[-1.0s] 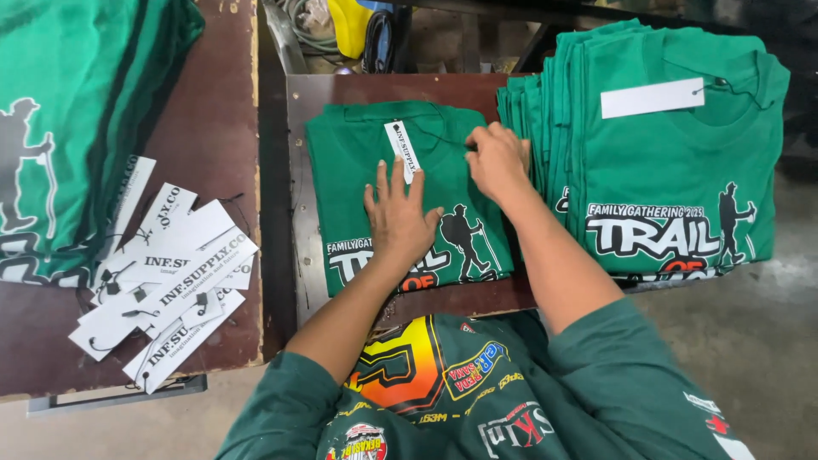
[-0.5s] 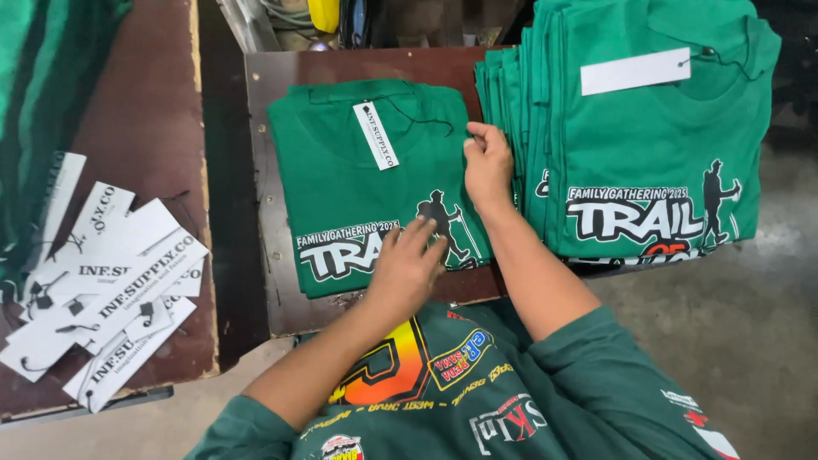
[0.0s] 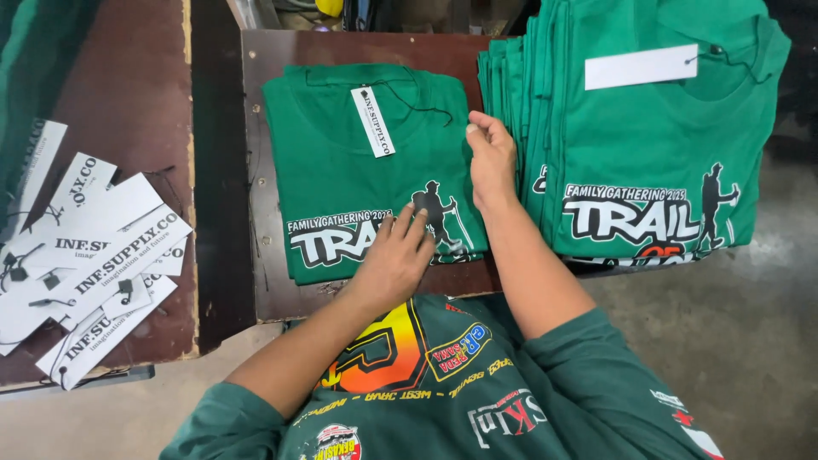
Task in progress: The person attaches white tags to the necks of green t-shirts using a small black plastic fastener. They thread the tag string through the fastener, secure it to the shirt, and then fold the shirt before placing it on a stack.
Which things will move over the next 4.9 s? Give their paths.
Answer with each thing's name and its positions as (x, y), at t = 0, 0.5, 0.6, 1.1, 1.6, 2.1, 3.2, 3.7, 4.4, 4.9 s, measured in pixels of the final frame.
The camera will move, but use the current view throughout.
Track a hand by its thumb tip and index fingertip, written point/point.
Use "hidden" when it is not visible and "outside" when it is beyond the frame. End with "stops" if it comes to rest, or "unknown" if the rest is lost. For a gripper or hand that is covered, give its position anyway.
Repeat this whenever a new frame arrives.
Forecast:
folded green t-shirt with white tag: (374, 174) (369, 173) (367, 171) (359, 173) (364, 166) (369, 168) outside (702, 137) (682, 118) (682, 118)
folded green t-shirt without tag: hidden (446, 234) (446, 234) (446, 234) (446, 234) (446, 234) (446, 234) (446, 234) (446, 234) (398, 96)
left hand: (429, 249)/(429, 236) (385, 231)/(391, 220) (387, 232)/(393, 223) (402, 236)/(406, 227) (364, 265)/(369, 232) (339, 271)/(347, 226) (712, 206)/(732, 183) (633, 248)/(656, 229) (390, 249)/(391, 235) (373, 65)/(377, 72)
right hand: (471, 128)/(472, 114) (483, 120)/(481, 106) (475, 119)/(471, 104) (431, 128)/(434, 107) (433, 121)/(435, 95) (434, 132)/(438, 104) unknown

